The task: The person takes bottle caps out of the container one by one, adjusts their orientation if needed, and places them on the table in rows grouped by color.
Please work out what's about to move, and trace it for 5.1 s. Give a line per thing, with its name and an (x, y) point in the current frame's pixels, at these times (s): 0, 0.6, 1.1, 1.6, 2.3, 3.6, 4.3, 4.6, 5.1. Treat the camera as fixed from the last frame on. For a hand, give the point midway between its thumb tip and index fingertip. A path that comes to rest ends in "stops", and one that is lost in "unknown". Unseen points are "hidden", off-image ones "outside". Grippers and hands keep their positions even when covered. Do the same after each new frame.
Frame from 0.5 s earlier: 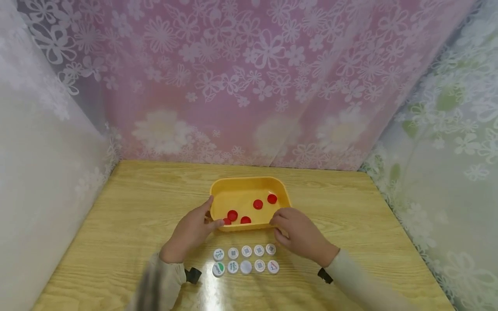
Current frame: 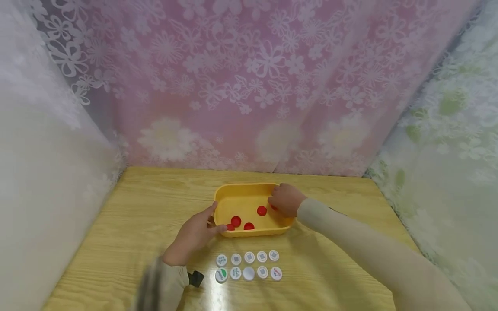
red bottle cap: (273, 207) (272, 212) (274, 213) (272, 215) hidden hidden hidden hidden (260, 199)
right hand: (282, 205) (279, 214) (278, 212) (279, 216) (279, 217) (274, 216) (270, 211) (269, 209) (267, 202)

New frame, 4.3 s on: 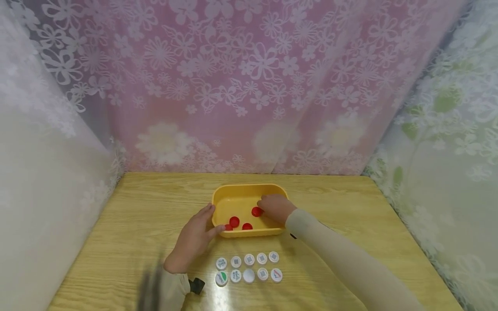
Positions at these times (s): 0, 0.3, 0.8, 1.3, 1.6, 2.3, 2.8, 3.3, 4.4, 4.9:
red bottle cap: hidden hidden (258, 201) (226, 249) (223, 248) stops
right hand: (269, 212) (267, 210) (265, 203) (233, 249) (230, 247) (230, 244) (250, 210) (259, 211) stops

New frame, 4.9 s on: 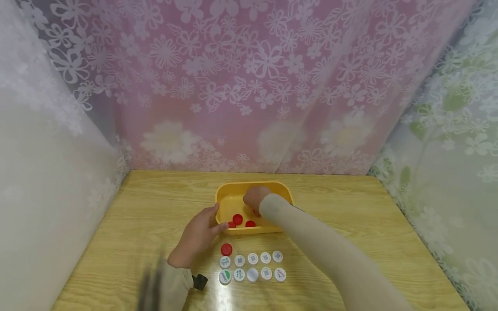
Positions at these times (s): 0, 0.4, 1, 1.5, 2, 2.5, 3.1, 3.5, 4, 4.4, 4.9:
red bottle cap: (256, 213) (255, 210) (251, 215) (240, 244) (239, 244) (237, 247) stops
right hand: (262, 208) (264, 210) (253, 218) (245, 249) (247, 248) (247, 250) (255, 223) (257, 214) (253, 223) (256, 217) (260, 213)

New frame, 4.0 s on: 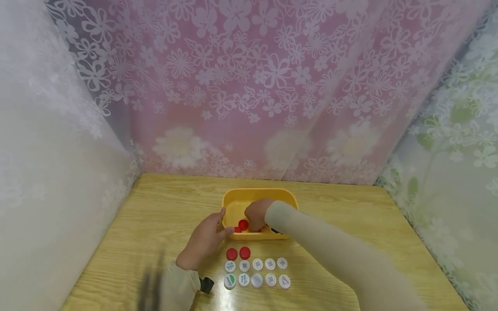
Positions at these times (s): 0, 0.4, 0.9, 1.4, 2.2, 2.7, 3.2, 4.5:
red bottle cap: hidden hidden hidden hidden hidden (255, 211) (263, 249) (257, 252)
right hand: (259, 228) (262, 222) (266, 218) (265, 218) (267, 218) (258, 215) (266, 253) (265, 254)

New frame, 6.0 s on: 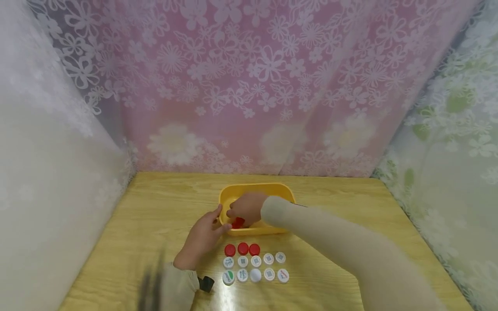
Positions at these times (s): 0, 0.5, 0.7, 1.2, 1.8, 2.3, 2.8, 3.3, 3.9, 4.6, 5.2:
red bottle cap: (235, 226) hidden hidden hidden hidden (228, 221) (254, 236) (269, 239) (266, 241) (266, 247) (267, 247)
right hand: (243, 222) (236, 225) (236, 225) (234, 223) (234, 223) (233, 221) (260, 238) (275, 246) (277, 245) (273, 249) (265, 209)

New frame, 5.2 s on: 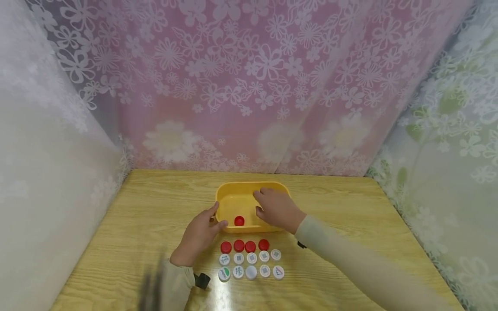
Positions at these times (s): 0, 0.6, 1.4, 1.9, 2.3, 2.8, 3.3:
red bottle cap: (239, 221) (237, 224) (240, 218) (244, 216) (280, 242) (294, 246) hidden
right hand: (262, 207) (245, 224) (246, 220) (248, 217) (281, 243) (300, 252) unknown

